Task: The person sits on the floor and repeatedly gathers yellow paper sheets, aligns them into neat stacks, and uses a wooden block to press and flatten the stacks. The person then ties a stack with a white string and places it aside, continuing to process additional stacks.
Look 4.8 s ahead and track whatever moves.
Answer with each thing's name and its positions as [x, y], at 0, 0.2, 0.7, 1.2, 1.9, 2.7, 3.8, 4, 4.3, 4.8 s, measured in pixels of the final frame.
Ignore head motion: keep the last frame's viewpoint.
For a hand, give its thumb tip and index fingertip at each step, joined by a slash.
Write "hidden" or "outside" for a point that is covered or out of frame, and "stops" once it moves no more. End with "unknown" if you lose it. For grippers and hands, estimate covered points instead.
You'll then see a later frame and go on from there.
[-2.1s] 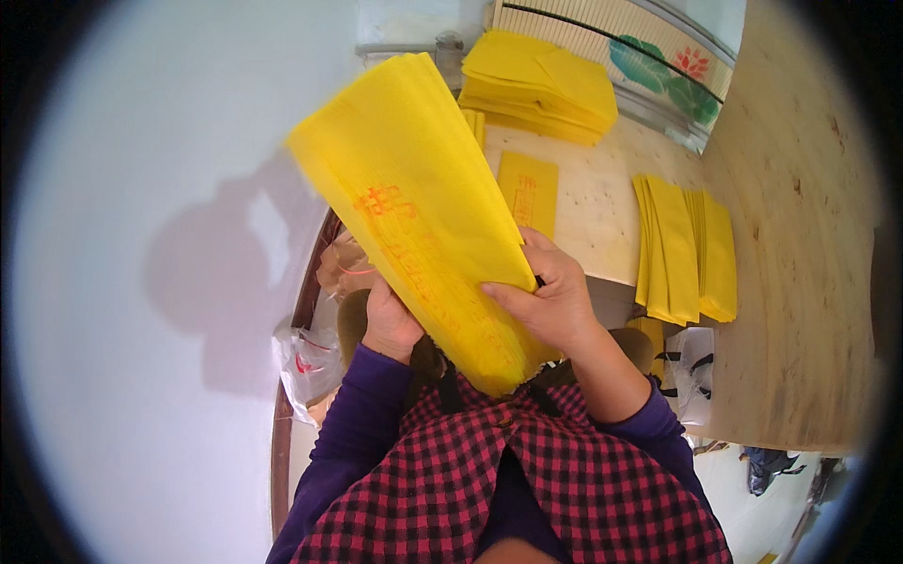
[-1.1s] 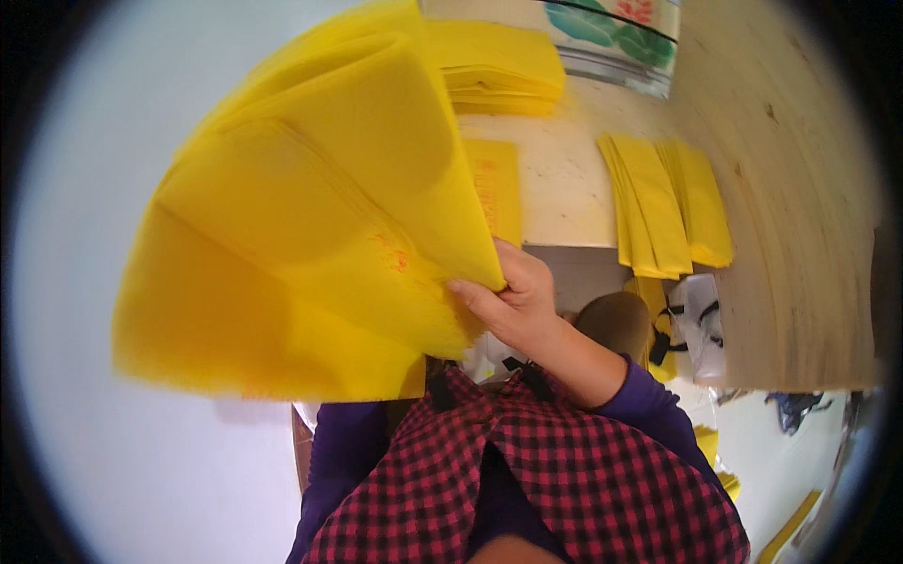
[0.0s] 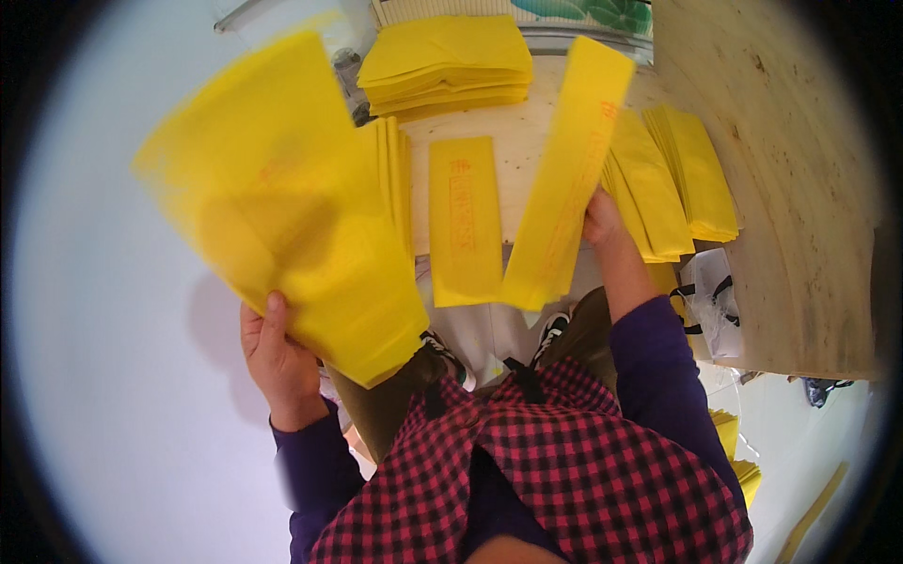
thin bundle of folded yellow papers: [289, 211] [276, 235] [276, 241] [263, 252] [271, 254] [271, 259] [296, 223] [322, 204] [349, 208] [344, 207]
folded yellow paper with red print: [567, 176] [553, 169] [542, 183] [543, 183] [556, 181] stops
left hand: [270, 297]/[270, 265] [255, 310]/[255, 282] [250, 310]/[252, 285] [247, 320]/[247, 295] [249, 322]/[251, 298] [248, 313]/[252, 286] [251, 217]/[265, 205] [288, 183]/[300, 176] [318, 201]/[313, 191] [306, 226]/[299, 211]
right hand: [577, 173]/[559, 168] [571, 163]/[561, 166] [536, 179]/[551, 164] [518, 246]/[513, 210] [547, 226]/[553, 227] [557, 241]/[555, 258] [320, 233]/[324, 194] [343, 195]/[351, 167] [374, 195]/[389, 165] [499, 246]/[511, 236]

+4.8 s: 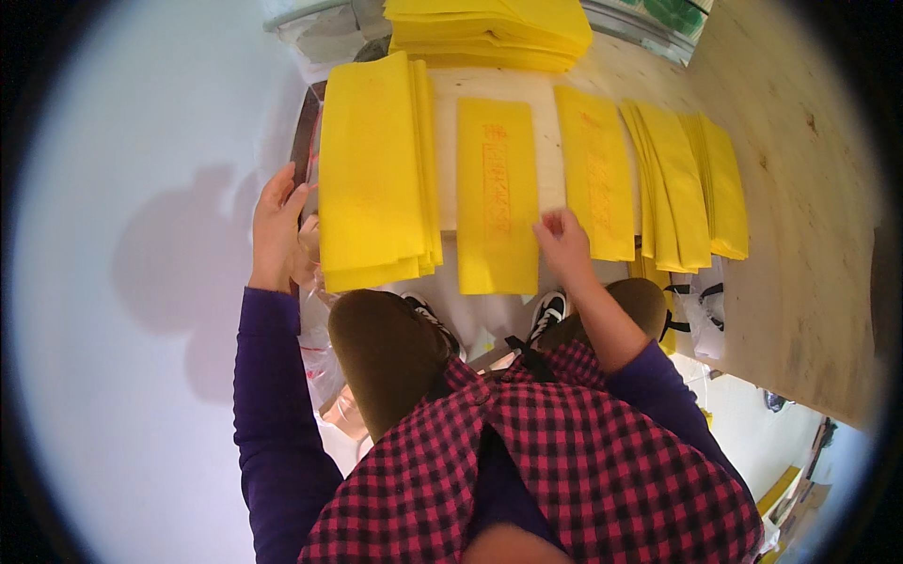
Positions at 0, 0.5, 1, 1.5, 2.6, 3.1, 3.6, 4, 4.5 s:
folded yellow paper with red print: [497, 195] [499, 194] [531, 262] [481, 170] [374, 167] hidden hidden hidden hidden
thick stack of folded yellow papers: [402, 183] [402, 183] [402, 183] [402, 183] [402, 183] [348, 178] [356, 173] [365, 171] [370, 160]
left hand: [303, 184]/[293, 164] [293, 222]/[290, 203] [494, 207]/[513, 205] [432, 98]/[439, 69] [336, 123]/[328, 109] [335, 136]/[357, 140] [341, 131]/[361, 137] [349, 133]/[364, 135] [349, 139]/[367, 138]
right hand: [530, 229]/[542, 218] [524, 239]/[510, 232] [569, 311]/[552, 294] [526, 265]/[515, 229] [410, 227]/[421, 201] [421, 142]/[428, 154] [409, 125]/[418, 147] [409, 122]/[407, 141] [421, 125]/[430, 136]

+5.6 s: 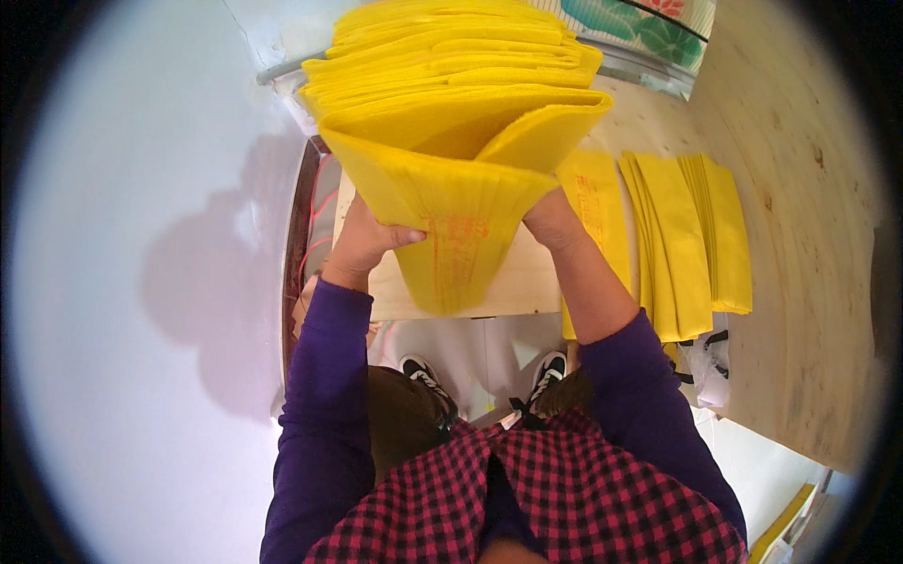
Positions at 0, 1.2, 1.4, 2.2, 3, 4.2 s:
thick stack of folded yellow papers: [454, 141] [456, 157] [455, 154] [440, 174] [430, 289] [427, 281]
right hand: [511, 204]/[499, 123] [515, 210]/[490, 129] [516, 210]/[485, 135] [490, 170]/[493, 101] [450, 204]/[431, 225] [461, 226]/[440, 243]

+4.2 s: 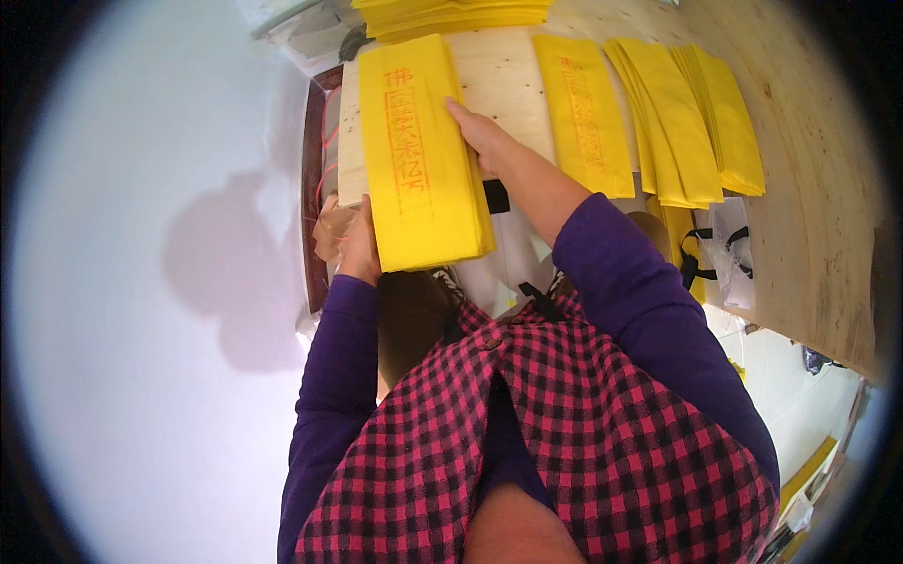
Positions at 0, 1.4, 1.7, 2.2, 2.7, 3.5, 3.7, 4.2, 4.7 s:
thick stack of folded yellow papers: [420, 152] [416, 172] [419, 202] [425, 212] [427, 211] [427, 219] [426, 217] [425, 216] [424, 203]
left hand: [369, 191]/[389, 192] [370, 220]/[389, 212] [376, 271]/[383, 256] [345, 277]/[361, 252] [350, 280]/[369, 255] [346, 282]/[370, 252] [353, 285]/[373, 255] [359, 285]/[373, 257] [336, 238]/[346, 219]
right hand: [447, 102]/[433, 125] [474, 192]/[449, 206] [475, 237]/[451, 247] [493, 258]/[487, 256] [465, 252]/[476, 272] [461, 254]/[470, 264] [460, 265]/[470, 259] [465, 263]/[464, 258] [498, 190]/[480, 200]

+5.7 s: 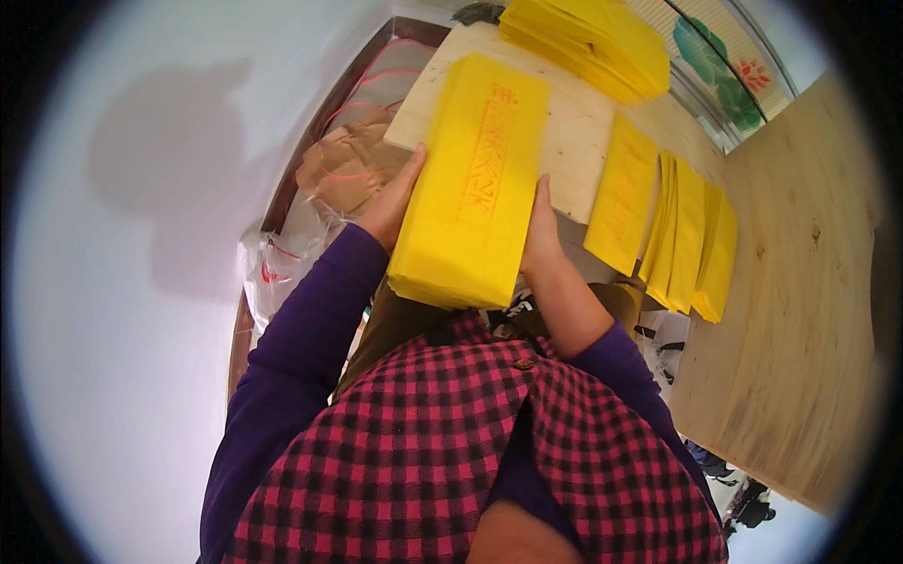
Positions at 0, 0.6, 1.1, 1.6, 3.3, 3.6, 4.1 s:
thick stack of folded yellow papers: [473, 183] [471, 190] [472, 195] [473, 199] [490, 200] stops
left hand: [422, 146]/[459, 159] [408, 204]/[438, 203] [408, 228]/[421, 223] [392, 258]/[410, 270] [346, 273]/[342, 269] [333, 262]/[336, 265] [338, 260]/[342, 264]
right hand: [543, 176]/[496, 172] [540, 204]/[491, 198] [529, 220]/[497, 217] [512, 266]/[497, 254] [520, 284]/[504, 280] [525, 282]/[508, 280] [534, 284]/[516, 284]

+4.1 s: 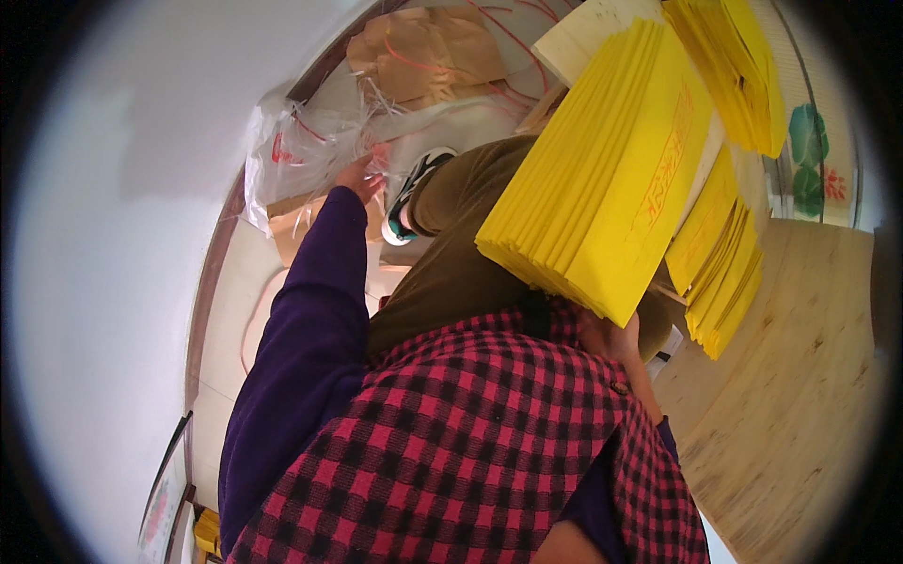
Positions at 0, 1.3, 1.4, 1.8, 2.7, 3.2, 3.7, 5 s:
thick stack of folded yellow papers: [604, 176] [656, 187] stops
white string: [375, 166] [424, 264] [451, 265] [467, 271] [680, 263] [669, 282] hidden [522, 55]
left hand: [368, 154]/[369, 158] [386, 178]/[407, 159] [389, 184]/[410, 163] [412, 208]/[442, 167] [254, 86]/[272, 69] [441, 92]/[452, 93] [507, 100]/[511, 104] [512, 62]/[520, 66]
right hand: [622, 282]/[596, 268] [495, 330]/[518, 228] [474, 332]/[504, 234] [479, 313]/[473, 302] [792, 412]/[789, 411] [740, 355]/[735, 354] [579, 173]/[577, 176] [722, 232]/[714, 216]

